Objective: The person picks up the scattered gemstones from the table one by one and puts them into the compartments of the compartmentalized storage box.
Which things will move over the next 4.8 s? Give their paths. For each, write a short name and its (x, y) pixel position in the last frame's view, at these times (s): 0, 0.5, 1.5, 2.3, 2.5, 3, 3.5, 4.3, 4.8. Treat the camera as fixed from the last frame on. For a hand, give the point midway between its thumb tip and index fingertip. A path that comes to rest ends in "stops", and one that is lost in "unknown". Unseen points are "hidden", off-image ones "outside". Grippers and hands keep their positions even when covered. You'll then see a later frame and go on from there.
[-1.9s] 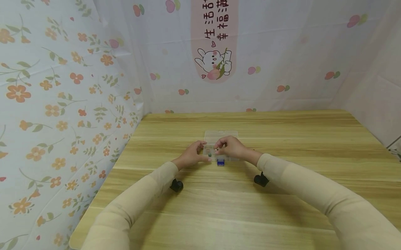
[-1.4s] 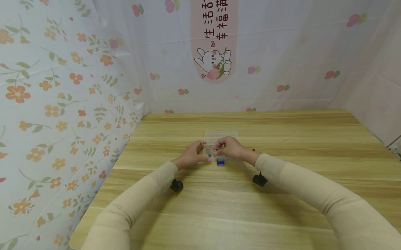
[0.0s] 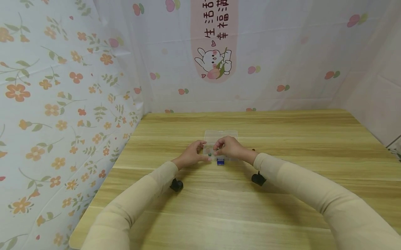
right hand: (216, 153) (222, 149) (242, 143) (254, 147) stops

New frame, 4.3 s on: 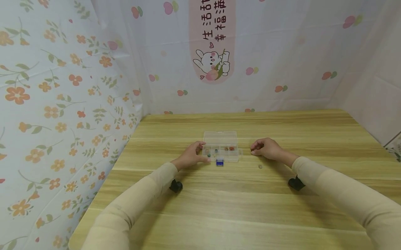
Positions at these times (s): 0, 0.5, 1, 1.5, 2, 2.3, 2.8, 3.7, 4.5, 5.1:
dark red gemstone: (252, 150) (251, 148) (250, 145) (246, 142) (239, 143) (234, 145) (228, 147) (225, 151) stops
right hand: (254, 152) (253, 150) (252, 147) (248, 143) (240, 145) (236, 146) (230, 149) (227, 153) stops

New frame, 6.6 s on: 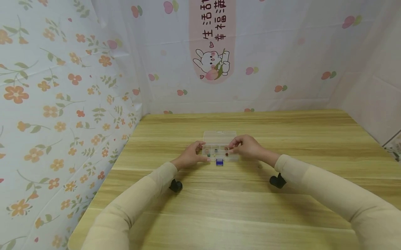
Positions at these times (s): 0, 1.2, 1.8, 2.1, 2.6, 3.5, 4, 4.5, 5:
right hand: (232, 151) (249, 151) (257, 156) (260, 159) (263, 163) (262, 166) (262, 167) (261, 167) (261, 163)

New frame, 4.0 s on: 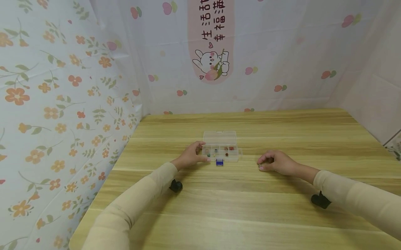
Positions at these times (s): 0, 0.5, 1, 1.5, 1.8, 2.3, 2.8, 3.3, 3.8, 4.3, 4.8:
pale translucent gemstone: (259, 166) (259, 165) (258, 163) (255, 158) (250, 155) (241, 152) (235, 152) stops
right hand: (262, 167) (261, 167) (261, 163) (256, 157) (252, 155) (243, 152) (238, 152) (235, 153) stops

